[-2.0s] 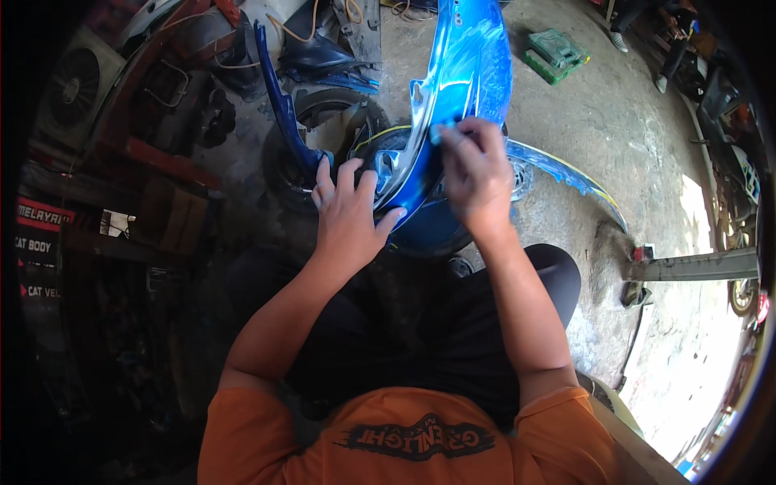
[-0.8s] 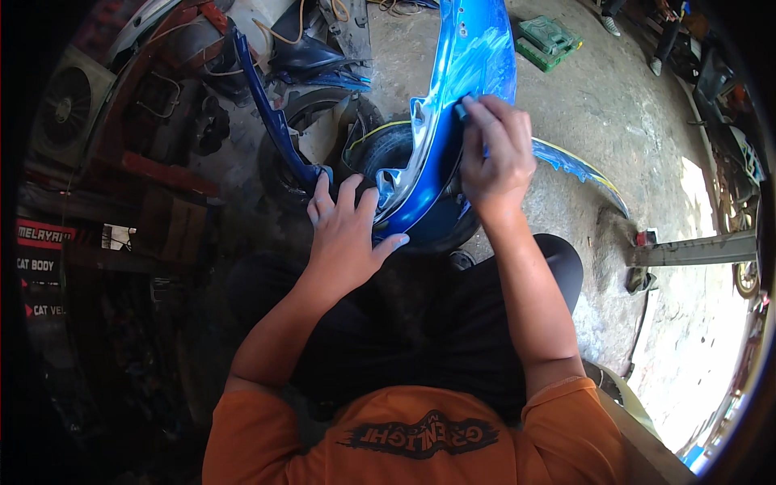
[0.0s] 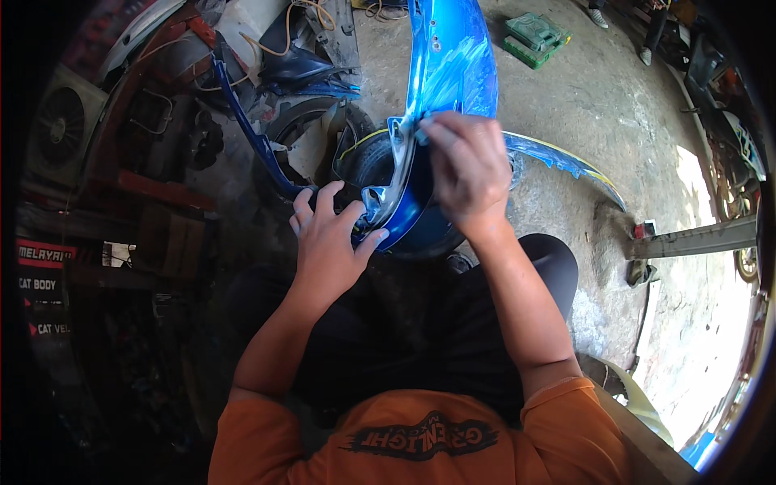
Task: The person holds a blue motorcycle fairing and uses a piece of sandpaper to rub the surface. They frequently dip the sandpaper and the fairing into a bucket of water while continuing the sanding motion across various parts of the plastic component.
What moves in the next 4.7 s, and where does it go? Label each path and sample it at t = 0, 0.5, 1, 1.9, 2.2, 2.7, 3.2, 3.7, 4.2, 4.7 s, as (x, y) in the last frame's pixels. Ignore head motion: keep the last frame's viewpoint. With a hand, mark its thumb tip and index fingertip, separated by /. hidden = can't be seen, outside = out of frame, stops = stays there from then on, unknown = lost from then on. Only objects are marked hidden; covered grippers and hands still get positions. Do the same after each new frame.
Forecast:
blue motorcycle fairing: (436, 107) (422, 125) (421, 121) (424, 108) (433, 123) (435, 104) (442, 121) (443, 101) (453, 120) (455, 92)
small piece of sandpaper: (422, 131) (434, 130) (433, 131) (428, 128) (449, 117) (419, 131) (461, 109) (428, 124) (474, 104) (437, 117)
left hand: (376, 236)/(358, 213) (377, 238)/(353, 216) (375, 230)/(352, 207) (409, 200)/(390, 162) (408, 206)/(396, 166) (409, 205)/(393, 167) (410, 209)/(396, 171) (412, 210)/(398, 173) (415, 212)/(402, 177) (417, 212)/(404, 178)
right hand: (440, 140)/(427, 122) (445, 144)/(437, 122) (444, 147)/(432, 125) (438, 137)/(432, 122) (460, 129)/(454, 107) (436, 140)/(426, 121) (469, 128)/(468, 107) (439, 141)/(436, 121) (477, 122)/(480, 99) (456, 122)/(449, 108)

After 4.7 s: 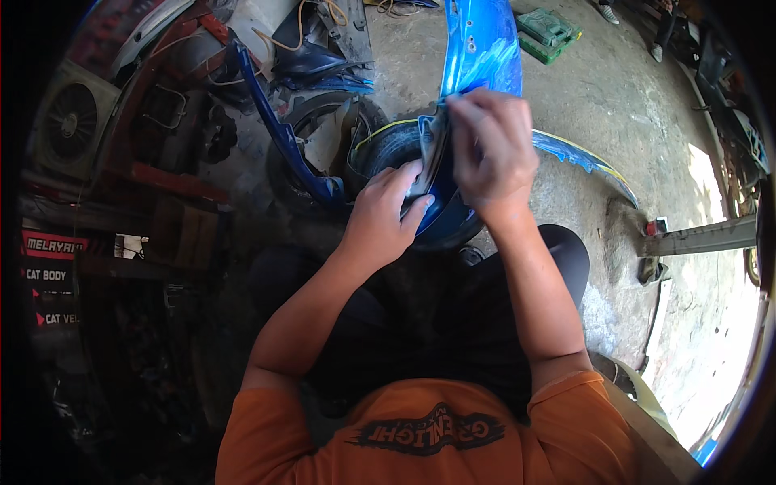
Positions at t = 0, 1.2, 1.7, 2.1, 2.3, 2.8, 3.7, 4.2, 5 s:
blue motorcycle fairing: (467, 82) (485, 72) (465, 104) (469, 93) (477, 99) (475, 151) (484, 96) (477, 111) (465, 115)
small piece of sandpaper: (449, 104) (457, 91) (481, 76) (440, 117) (440, 126) (462, 47) (479, 104) (491, 109) (487, 111)
left hand: (429, 200)/(417, 166) (432, 202)/(422, 170) (431, 199)/(421, 167) (428, 193)/(423, 159) (434, 192)/(429, 162) (439, 195)/(434, 166) (422, 201)/(431, 168) (418, 206)/(431, 175) (411, 211)/(419, 181)
right hand: (467, 110)/(460, 96) (476, 107)/(471, 85) (491, 88)/(488, 71) (452, 127)/(450, 115) (449, 141)/(445, 128) (473, 57)/(469, 48) (481, 111)/(483, 100) (494, 119)/(495, 108) (488, 123)/(492, 110)

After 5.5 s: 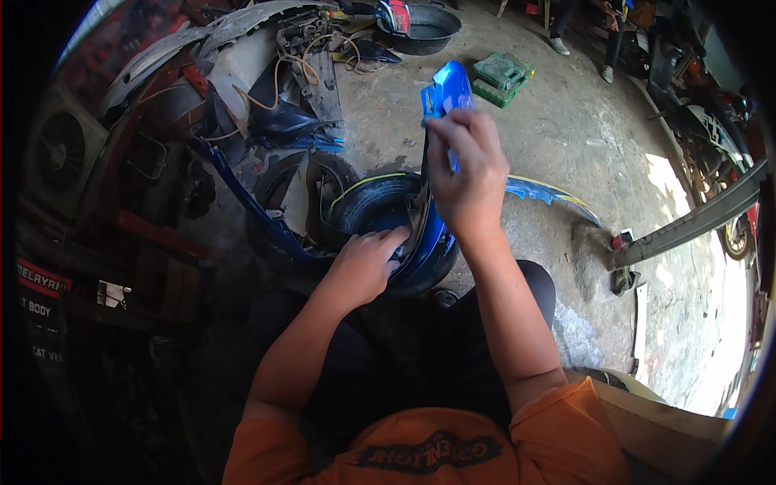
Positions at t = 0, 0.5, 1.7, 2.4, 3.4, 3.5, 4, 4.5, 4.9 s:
blue motorcycle fairing: (429, 212) (435, 176) (397, 175) (406, 172) (317, 188) (318, 188) (321, 212) (321, 212) (322, 222)
small piece of sandpaper: (427, 122) (437, 157) (436, 194) (424, 171) (404, 212) (404, 217) (394, 237) (389, 230) (385, 261)
left hand: (396, 265)/(403, 234) (405, 270)/(406, 234) (394, 254)/(384, 239) (399, 254)/(394, 235) (306, 218)/(306, 214) (309, 221)/(311, 216) (313, 225)/(290, 212) (317, 211)/(300, 207) (314, 216)/(299, 210)
right hand: (438, 131)/(432, 122) (442, 166)/(445, 155) (433, 185)/(431, 183) (433, 176)/(431, 174) (401, 211)/(401, 211) (402, 213)/(400, 213) (393, 233)/(385, 237) (393, 235)/(389, 228) (387, 257)/(384, 249)

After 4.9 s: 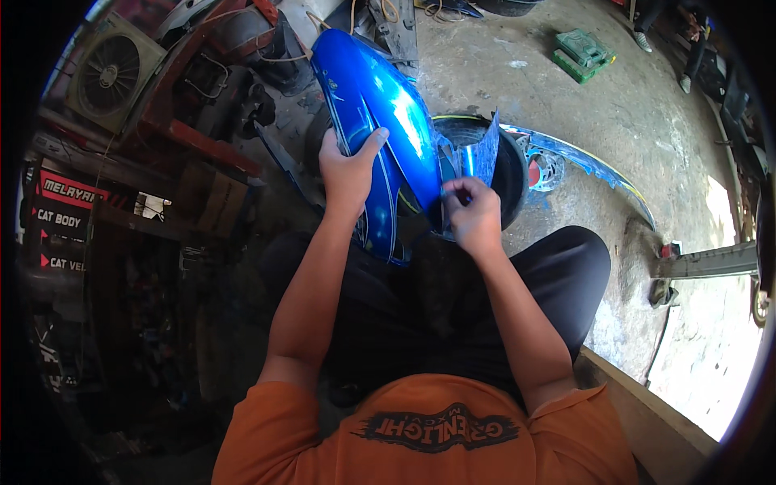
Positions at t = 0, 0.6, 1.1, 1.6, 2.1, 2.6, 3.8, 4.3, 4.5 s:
blue motorcycle fairing: (388, 139) (383, 131) (392, 134) (395, 135) (400, 134) (396, 127) (399, 132) (347, 131) (342, 132)
small piece of sandpaper: (445, 194) (425, 136) (448, 166) (459, 152) (368, 44) (403, 59) (443, 105) (511, 138) hidden
left hand: (382, 131)/(366, 126) (384, 135)/(367, 127) (392, 140)/(375, 126) (401, 145)/(384, 134) (410, 145)/(387, 130) (412, 142)/(388, 136) (407, 143)/(384, 129) (330, 118)/(311, 115) (327, 118)/(307, 117)
right hand: (448, 190)/(446, 182) (432, 144)/(431, 137) (447, 171)/(448, 164) (456, 151)/(458, 149) (379, 47)/(381, 41) (410, 70)/(409, 64) (447, 107)/(445, 96) (508, 138)/(506, 132) (482, 169)/(480, 164)

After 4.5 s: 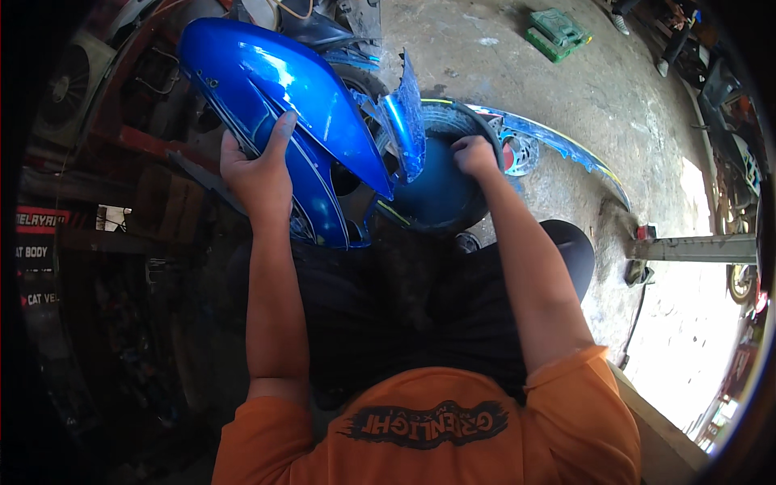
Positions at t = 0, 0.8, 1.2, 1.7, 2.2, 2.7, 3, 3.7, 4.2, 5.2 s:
blue motorcycle fairing: (306, 127) (326, 111) (323, 112) (321, 127) (318, 130) (319, 150) (320, 153) (320, 140) (334, 131) (339, 138)
small piece of sandpaper: hidden hidden hidden hidden hidden (417, 112) (394, 137) (388, 132) (365, 131) (264, 49)
left hand: (288, 113)/(264, 112) (322, 124)/(301, 113) (339, 123)/(312, 118) (328, 131)/(305, 129) (315, 123)/(294, 125) (315, 147)/(298, 143) (319, 153)/(303, 149) (319, 145)/(304, 139) (301, 135)/(301, 127) (303, 142)/(305, 125)
right hand: (458, 154)/(456, 149) (428, 197)/(429, 194) (414, 190)/(418, 188) (426, 175)/(433, 174) (472, 141)/(467, 140) (421, 112)/(414, 103) (398, 139)/(389, 128) (398, 142)/(385, 128) (381, 138)/(368, 123) (276, 40)/(264, 41)

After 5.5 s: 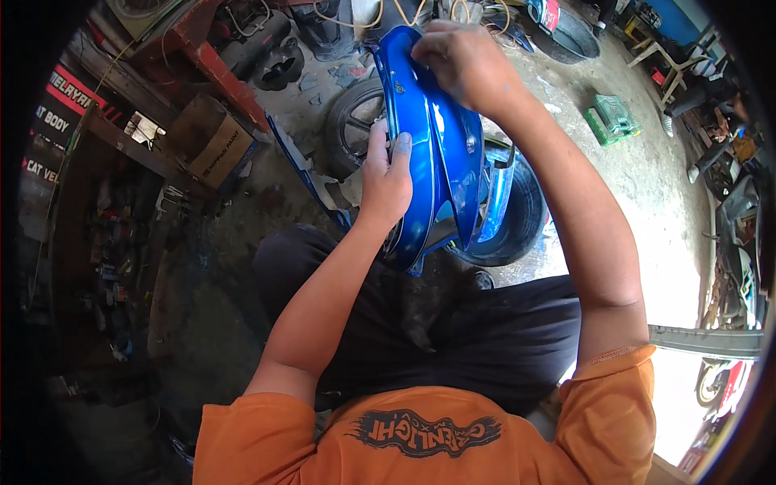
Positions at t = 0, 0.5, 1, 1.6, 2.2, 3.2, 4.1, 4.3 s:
blue motorcycle fairing: (434, 145) (426, 151) (432, 147) (420, 151) (410, 156) (418, 132) (492, 94) (544, 99)
small piece of sandpaper: (417, 56) (463, 160) (447, 70) (464, 201) (442, 207) (464, 206) (514, 159) (546, 161)
left hand: (404, 135)/(406, 121) (398, 131)/(399, 120) (398, 129)/(399, 119) (389, 127)/(388, 120) (382, 130)/(379, 122) (383, 71)/(376, 74) (481, 44)/(463, 25) (540, 63)/(526, 37)
right hand: (427, 55)/(421, 51) (479, 175)/(467, 162) (454, 85)/(450, 74) (470, 210)/(467, 203) (451, 224)/(446, 216) (468, 217)/(465, 211) (513, 159)/(532, 129) (544, 159)/(551, 135)

